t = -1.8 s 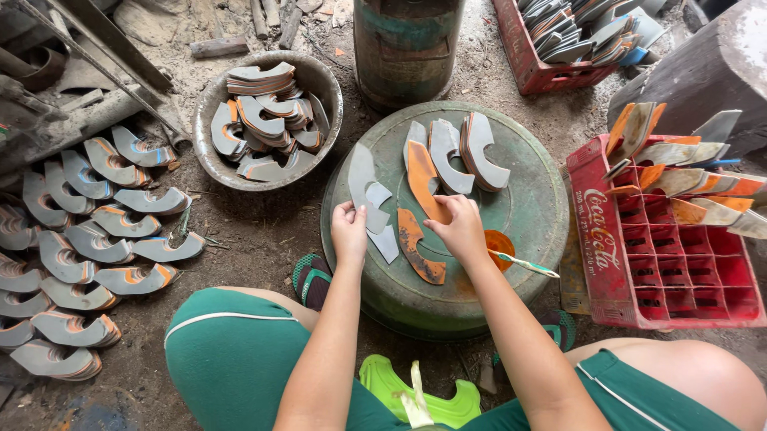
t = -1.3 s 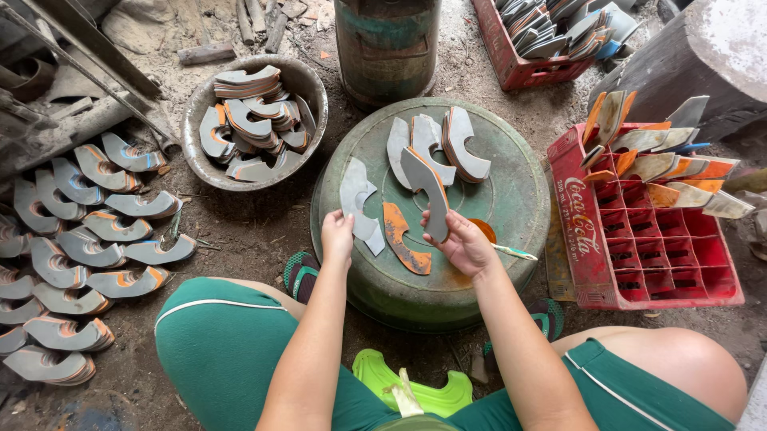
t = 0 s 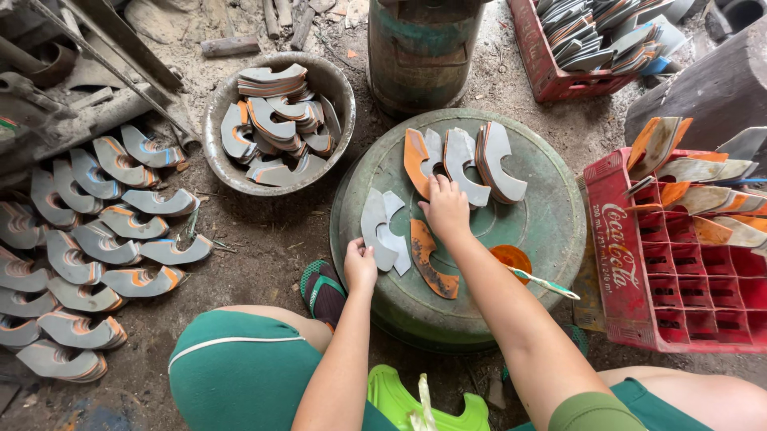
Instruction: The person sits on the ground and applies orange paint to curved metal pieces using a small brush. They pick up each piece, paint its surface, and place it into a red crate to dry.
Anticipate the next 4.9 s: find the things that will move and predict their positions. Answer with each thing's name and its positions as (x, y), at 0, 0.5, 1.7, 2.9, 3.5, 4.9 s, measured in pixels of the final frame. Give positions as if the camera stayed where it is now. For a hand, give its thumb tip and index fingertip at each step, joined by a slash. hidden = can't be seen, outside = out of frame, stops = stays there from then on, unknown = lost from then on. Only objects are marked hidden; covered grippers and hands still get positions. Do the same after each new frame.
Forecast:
orange curved metal piece: (416, 162) (433, 169) stops
gray curved metal piece: (373, 227) (375, 225) (441, 287) (437, 252) hidden (431, 262)
light gray curved metal piece: (393, 232) (393, 232) (393, 232) (393, 232) (393, 232) (397, 203)
rust-stained orange curved metal piece: (427, 261) (427, 261) (450, 255) (446, 246) (436, 241) (381, 238)
left hand: (371, 247)/(364, 241) (371, 245)/(365, 239) (405, 249)/(418, 253) (434, 282)/(432, 267) (429, 280)/(428, 261) (351, 227)/(375, 240)
right hand: (422, 205)/(433, 175) (417, 233)/(436, 216) (479, 265)/(455, 257) (443, 284)/(447, 264) (432, 300)/(444, 269) (466, 256)/(456, 246)

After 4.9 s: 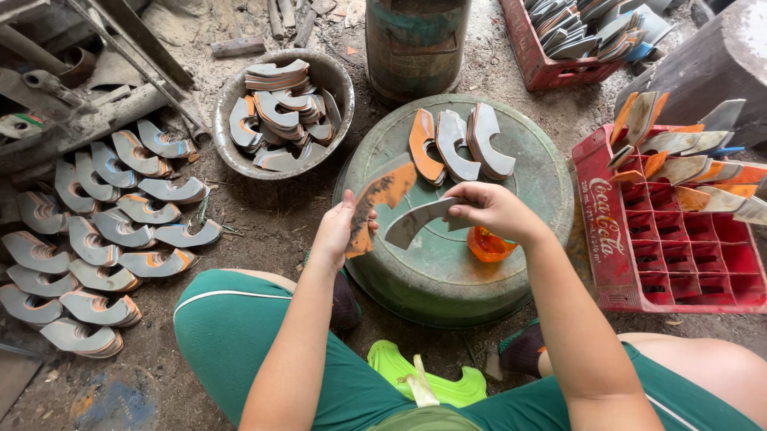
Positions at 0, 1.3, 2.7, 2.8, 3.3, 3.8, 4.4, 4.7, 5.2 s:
gray curved metal piece: (419, 218) (446, 197) (390, 200) (395, 197) (405, 204) (395, 204) (440, 216) (411, 215) (384, 216)
light gray curved metal piece: (389, 171) (485, 205) (444, 206) (450, 208) (473, 215) (481, 217) (506, 232) (490, 227) (448, 214)
rust-stained orange curved metal piece: (375, 204) hidden (423, 237) stops
left hand: (347, 191)/(370, 206) (434, 237)/(432, 209) (388, 214)/(393, 207) (389, 214)/(393, 206) (394, 217)/(403, 205) (384, 201)/(415, 205) (401, 221)/(403, 211) (402, 216)/(395, 208) (379, 219)/(373, 204)
right hand: (451, 210)/(442, 204) (442, 222)/(441, 206) (432, 225)/(431, 214) (444, 219)/(437, 212) (466, 222)/(453, 210) (474, 223)/(459, 211) (488, 222)/(469, 214) (467, 232)/(458, 215) (432, 243)/(440, 223)

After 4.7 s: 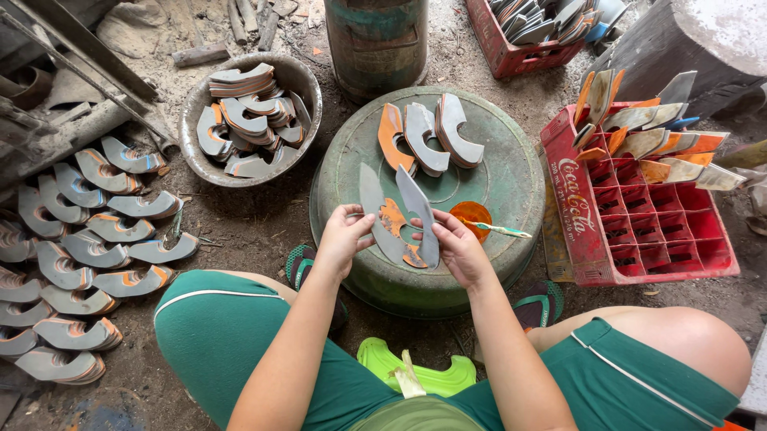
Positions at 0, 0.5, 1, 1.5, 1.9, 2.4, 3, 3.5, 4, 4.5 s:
orange curved metal piece: (389, 138) (389, 138) (389, 138) (377, 123) (367, 111) (411, 140) (443, 163) (449, 131) (414, 157) (403, 167)
gray curved metal piece: (376, 212) (355, 216) (350, 203) (348, 198) (346, 202) (383, 225) (370, 195) (338, 141) (335, 158) (335, 158)
light gray curved metal piece: (418, 213) (407, 209) (383, 129) (387, 124) (387, 119) (417, 156) (434, 183) (441, 171) (409, 181) (412, 183)
rust-stained orange curved metal piece: (398, 231) (398, 231) (398, 231) (398, 231) (398, 231) (398, 231) (371, 185) (330, 138) (342, 193) (342, 193)
left hand: (371, 215)/(365, 207) (352, 220)/(346, 206) (352, 213)/(346, 202) (352, 211)/(346, 200) (350, 215)/(343, 203) (389, 228)/(375, 217) (361, 214)/(344, 192) (346, 170)/(323, 148) (409, 194)/(411, 190) (409, 217)/(415, 204)
right hand: (436, 225)/(426, 208) (405, 238)/(412, 219) (380, 164)/(386, 144) (384, 162)/(390, 133) (380, 151)/(389, 127) (438, 177)/(427, 162) (448, 203)/(439, 184) (460, 184)/(448, 172) (420, 210)/(419, 185) (413, 239)/(422, 196)

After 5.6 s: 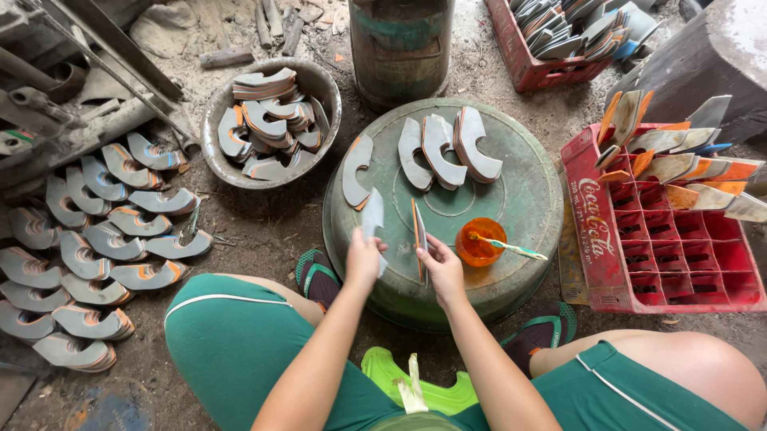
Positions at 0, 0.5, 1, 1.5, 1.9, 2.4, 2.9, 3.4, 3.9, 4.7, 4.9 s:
orange curved metal piece: (417, 237) (413, 219) (420, 275) (420, 275) (420, 275) (420, 275) (420, 275) (420, 275) (409, 245) (428, 223) (427, 222)
light gray curved metal piece: (373, 223) (404, 225) (368, 213) (409, 226) (412, 223) (418, 211) (428, 213) (414, 224) (479, 205) (441, 217) (436, 230)
gray curved metal piece: (422, 235) (412, 220) (422, 221) (433, 214) (424, 209) (412, 209) (432, 210) (419, 225) (485, 201) hidden hidden
left hand: (372, 235)/(372, 225) (398, 249)/(400, 242) (366, 228)/(369, 221) (400, 239)/(399, 224) (405, 235)/(400, 213) (409, 212)/(419, 201) (423, 229)/(427, 215) (412, 191)/(427, 195) (414, 292)/(422, 257) (428, 232)/(441, 231) (420, 226)/(435, 230)
right hand: (419, 251)/(424, 234) (407, 249)/(411, 233) (414, 257)/(434, 225) (420, 252)/(418, 227) (422, 247)/(441, 218) (431, 238)/(424, 238) (418, 262)/(427, 229) (405, 279)/(408, 254) (456, 242)/(460, 224) (421, 259)/(442, 230) (428, 258)/(449, 232)

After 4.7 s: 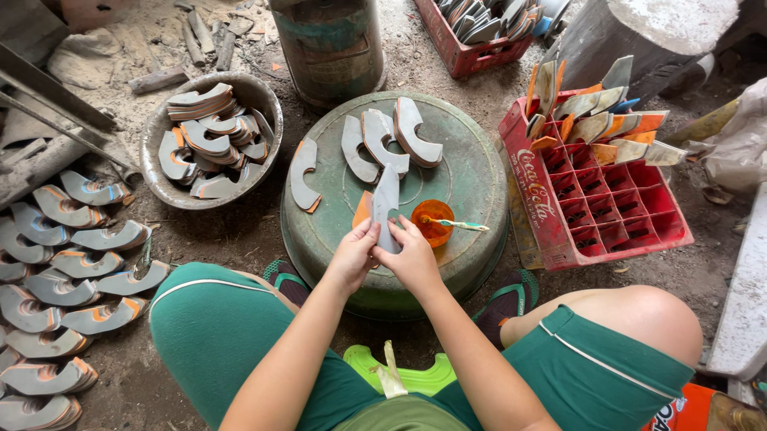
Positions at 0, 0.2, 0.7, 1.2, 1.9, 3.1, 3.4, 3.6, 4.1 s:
light gray curved metal piece: (385, 207) (383, 220) (380, 209) (381, 206) (385, 216) (398, 219) stops
green and white toothbrush: (457, 224) (457, 224) (443, 222) (463, 223) (451, 234) (444, 230) (438, 234) (450, 226) (437, 228)
left hand: (376, 223)/(388, 221) (367, 219)/(383, 221) (363, 211)/(376, 205) (360, 209)/(375, 206) (358, 213)/(383, 219) (373, 215)/(400, 227) (376, 216)/(398, 229) (374, 217)/(395, 233) (375, 218)/(393, 236)
right hand: (371, 250)/(387, 219) (378, 248)/(396, 220) (459, 224)/(458, 225) (478, 241)/(488, 241) (458, 256)/(460, 248) (452, 250)/(456, 243) (451, 251)/(455, 245) (453, 245)/(457, 239) (445, 246)/(449, 241)

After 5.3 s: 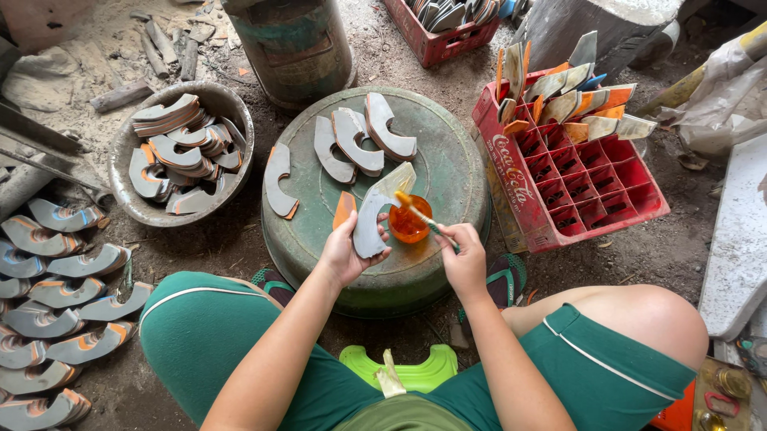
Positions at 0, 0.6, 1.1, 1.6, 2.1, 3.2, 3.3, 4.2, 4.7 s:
light gray curved metal piece: (375, 208) (368, 209) (372, 213) (373, 213) (362, 205) (360, 201) (362, 204) (366, 209) (367, 211)
green and white toothbrush: (427, 220) (428, 217) (439, 204) (401, 221) (436, 205) (419, 219) (426, 215) stops
left hand: (353, 212)/(383, 216) (349, 213)/(373, 220) (353, 212)/(374, 229) (354, 212)/(374, 230) (341, 208)/(364, 224) (337, 207)/(359, 216) (340, 208)/(359, 215) (348, 209)/(369, 225) (348, 208)/(367, 228)
right hand: (436, 237)/(441, 230) (441, 234)/(445, 227) (453, 226)/(456, 218) (422, 238)/(424, 229) (445, 227)/(448, 221) (428, 236)/(433, 230) (432, 234)/(435, 228) stops

